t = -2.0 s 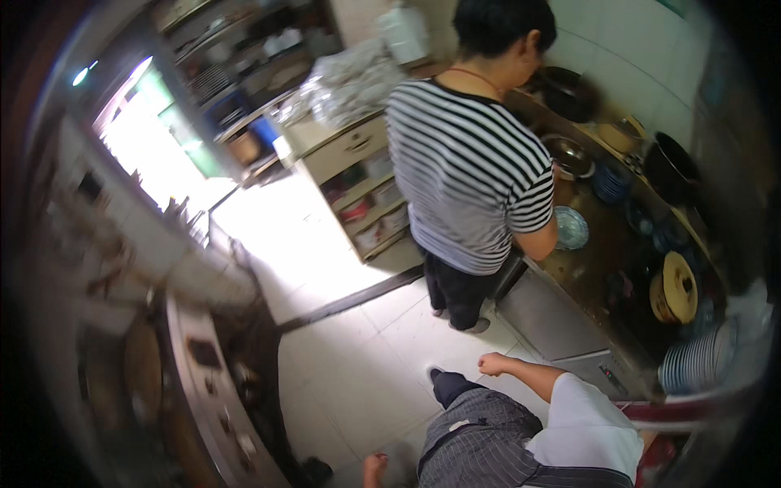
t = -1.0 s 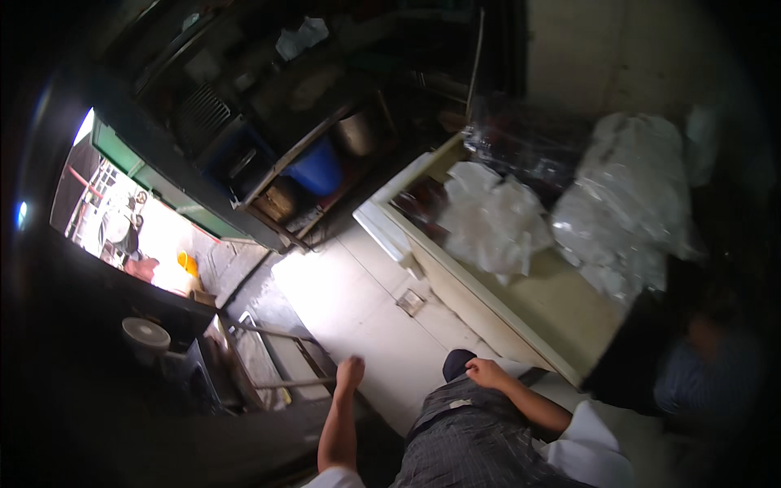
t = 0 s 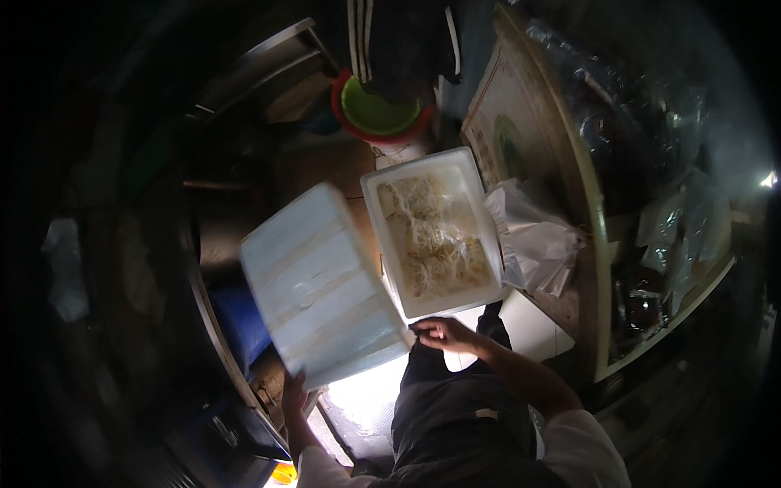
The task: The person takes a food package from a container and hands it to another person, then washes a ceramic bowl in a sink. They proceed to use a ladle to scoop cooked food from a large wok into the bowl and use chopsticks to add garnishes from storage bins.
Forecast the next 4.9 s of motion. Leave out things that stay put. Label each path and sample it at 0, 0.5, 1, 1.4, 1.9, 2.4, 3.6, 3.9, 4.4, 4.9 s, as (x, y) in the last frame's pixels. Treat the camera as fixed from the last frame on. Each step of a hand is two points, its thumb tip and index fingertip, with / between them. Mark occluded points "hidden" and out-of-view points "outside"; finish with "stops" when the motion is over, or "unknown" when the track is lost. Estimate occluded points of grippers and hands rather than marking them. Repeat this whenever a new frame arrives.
white foam box lid: (322, 288) (324, 297) (327, 281) (471, 284) (562, 300) stops
clear bags of yellow noodles: (442, 259) (442, 259) (425, 251) (577, 407) (705, 238) (722, 231) stops
left hand: (305, 374)/(292, 358) (311, 387)/(291, 372) (314, 361)/(293, 344) (393, 288)/(374, 256) (474, 308)/(465, 282) (562, 331)/(560, 320) (718, 268)/(723, 256) (729, 265)/(728, 250) (737, 196)/(734, 185) (735, 182)/(733, 172)
right hand: (424, 342)/(416, 325) (451, 229)/(455, 214) (448, 247)/(450, 226) (612, 397)/(614, 377) (720, 234)/(722, 216) (711, 287)/(713, 280) (631, 325)/(631, 327) (632, 312)/(627, 313) (669, 237)/(665, 236) (662, 240)/(660, 245)

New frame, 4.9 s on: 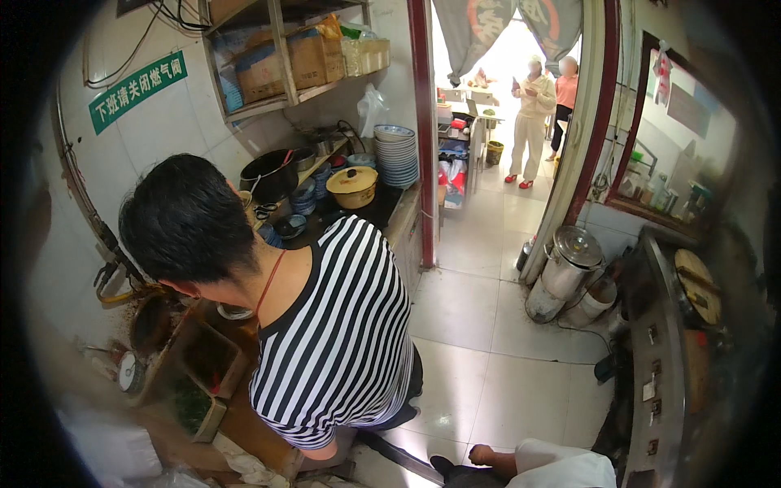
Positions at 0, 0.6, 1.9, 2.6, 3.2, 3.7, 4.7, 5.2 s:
right hand: (468, 460)/(473, 461) (465, 456)/(470, 453) outside outside (145, 472)/(152, 467) unknown

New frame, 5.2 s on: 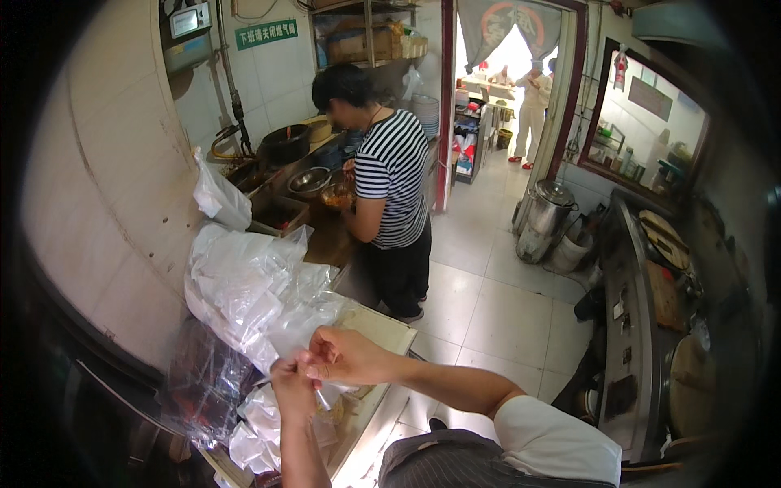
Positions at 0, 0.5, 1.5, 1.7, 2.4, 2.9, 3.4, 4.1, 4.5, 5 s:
clear bags of yellow noodles: (332, 415) (332, 415) (368, 313) (347, 374) (350, 362) stops
translucent plastic carrier bag: (305, 354) (301, 368) (366, 372) (349, 385) (344, 362) stops
white sauce packets: hidden hidden hidden hidden (233, 446) (237, 446) (194, 453) (221, 487) outside outside
left hand: (309, 352)/(311, 365) (246, 408)/(234, 407) (353, 381)/(342, 365) (333, 398)/(321, 379) (290, 385)/(277, 377) (276, 442)/(248, 431) (210, 452)/(206, 444) outside outside outside
right hand: (314, 370)/(318, 355) (336, 325)/(338, 330) (351, 294)/(343, 292) (351, 364)/(346, 355) (349, 301)/(351, 312) (286, 423)/(267, 414) (256, 421)/(248, 415) (240, 469)/(219, 449) (272, 471)/(272, 471) (274, 487)/(264, 483)

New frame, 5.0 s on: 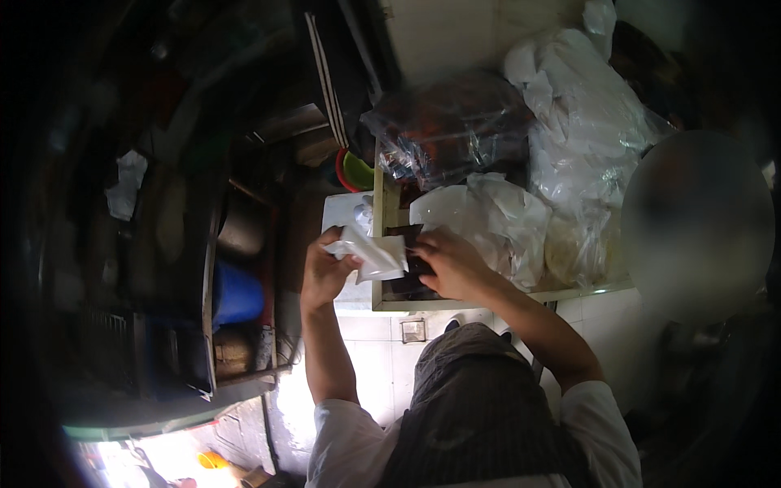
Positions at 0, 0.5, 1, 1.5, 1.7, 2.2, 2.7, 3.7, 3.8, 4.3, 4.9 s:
clear bags of yellow noodles: (580, 250) (580, 250) (581, 247) (583, 244) (663, 263) (699, 322) (720, 271) (720, 177) (719, 177) (721, 182) (732, 215)
translucent plastic carrier bag: (582, 246) (582, 246) (590, 240) (599, 233) (683, 253) (709, 317) (725, 264) (723, 174) (721, 174) (723, 179) (734, 213)
white sauce packets: (372, 254) (491, 253) (617, 242) hidden hidden hidden hidden hidden hidden hidden hidden
dark red sauce packet: (412, 256) (494, 242) (578, 262) hidden hidden hidden hidden hidden hidden hidden hidden
left hand: (365, 256)/(359, 242) (465, 257)/(464, 236) (602, 233)/(604, 221) (574, 256)/(586, 247) (715, 240)/(730, 238) (731, 308)/(731, 309) (755, 270)/(754, 272) (734, 174)/(734, 171) (732, 173)/(731, 170) (731, 176)/(732, 173) (742, 207)/(743, 206)
right hand: (424, 263)/(421, 250) (512, 229)/(515, 212) (646, 244)/(650, 225) (673, 221)/(673, 205) (731, 242)/(733, 231) (726, 311)/(724, 305) (729, 281)/(723, 272) (712, 91)/(710, 89) (707, 90)/(706, 88) (717, 87)/(716, 86) (759, 217)/(756, 213)

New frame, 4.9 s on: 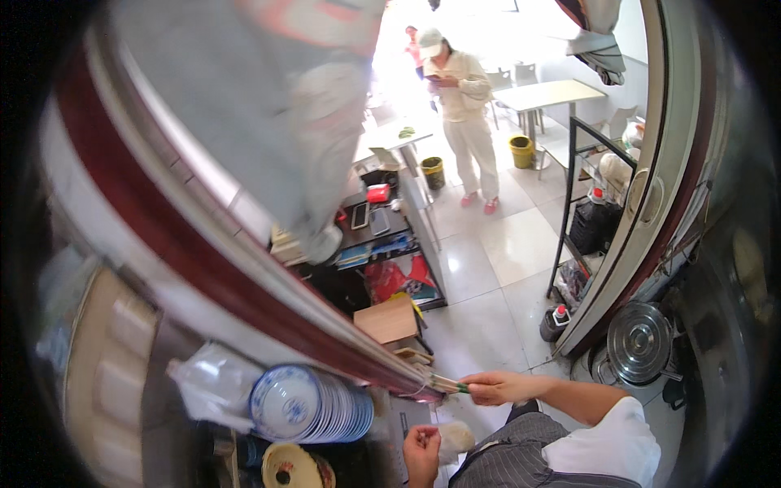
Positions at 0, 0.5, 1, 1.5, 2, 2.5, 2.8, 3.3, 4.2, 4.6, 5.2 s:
clear bags of yellow noodles: (454, 440) (502, 270) (478, 158) (440, 124) (436, 116) hidden hidden hidden hidden hidden hidden
translucent plastic carrier bag: (451, 440) (497, 263) (473, 153) (436, 123) (433, 113) hidden hidden hidden hidden hidden hidden
wrapped disposable chopsticks: (444, 384) (462, 237) (442, 147) (429, 102) hidden hidden hidden hidden hidden hidden hidden
left hand: (440, 434)/(437, 429) (489, 243)/(493, 228) (414, 215)/(416, 210) (407, 204)/(406, 200) (409, 213)/(407, 210) (406, 212)/(403, 209) (444, 241)/(441, 240) (531, 389)/(527, 392) (642, 475)/(637, 479) unknown
right hand: (472, 394)/(458, 399) (486, 239)/(487, 244) (465, 126)/(467, 125) (435, 103)/(437, 104) (428, 100)/(428, 99) (424, 100)/(421, 95) (405, 192)/(400, 193) (473, 376)/(473, 384) outside unknown

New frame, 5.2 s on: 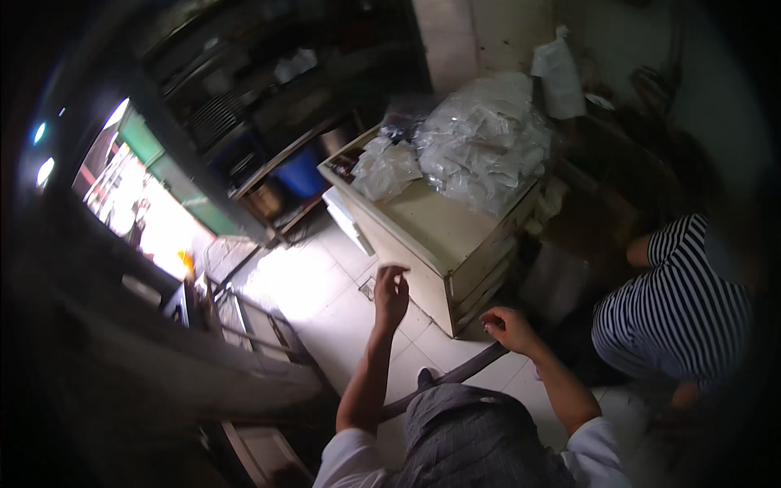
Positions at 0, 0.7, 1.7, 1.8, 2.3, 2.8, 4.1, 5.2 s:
blue and white ceramic bowl: hidden hidden hidden hidden hidden hidden outside (295, 294)
left hand: (404, 282)/(407, 272) (391, 199)/(394, 181) (648, 459)/(658, 460) (683, 472)/(688, 473) unknown
right hand: (488, 327)/(484, 320) (555, 125)/(563, 122) (578, 466)/(575, 466) (589, 478)/(587, 479) outside outside outside (319, 295)/(319, 285)

